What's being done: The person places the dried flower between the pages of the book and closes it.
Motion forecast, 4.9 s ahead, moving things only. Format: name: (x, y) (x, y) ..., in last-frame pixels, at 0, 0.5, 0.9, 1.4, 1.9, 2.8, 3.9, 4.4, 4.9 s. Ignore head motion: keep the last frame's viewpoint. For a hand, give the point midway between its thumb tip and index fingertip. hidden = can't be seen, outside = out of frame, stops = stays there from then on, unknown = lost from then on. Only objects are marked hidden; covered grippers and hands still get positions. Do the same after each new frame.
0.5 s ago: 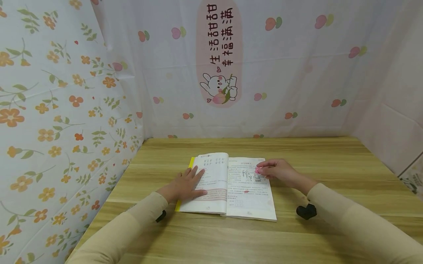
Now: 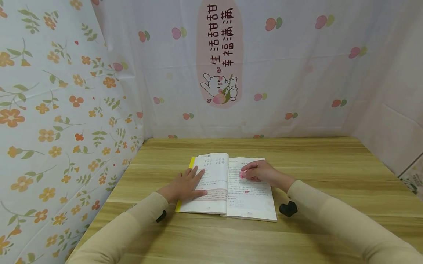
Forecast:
pink dried flower: (242, 175) (238, 180) (237, 182) (238, 183) (238, 183) (238, 183) (238, 183) (238, 183) hidden
book with yellow cover: (227, 186) (227, 186) (227, 186) (227, 186) (227, 186) (228, 185) (234, 183) (244, 185) (248, 186)
right hand: (244, 174) (240, 179) (239, 181) (247, 174) (265, 183) (268, 193) stops

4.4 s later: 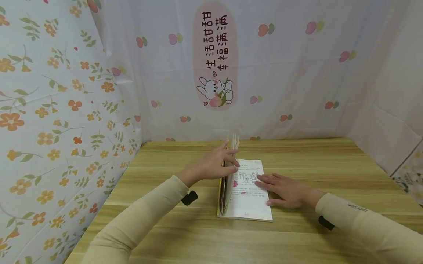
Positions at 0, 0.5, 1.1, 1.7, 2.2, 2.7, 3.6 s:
left hand: (240, 170) (259, 172) (259, 183) (241, 195) (235, 197) unknown
right hand: (264, 193) (265, 193) (266, 192) (266, 175) (262, 198) (262, 201) unknown

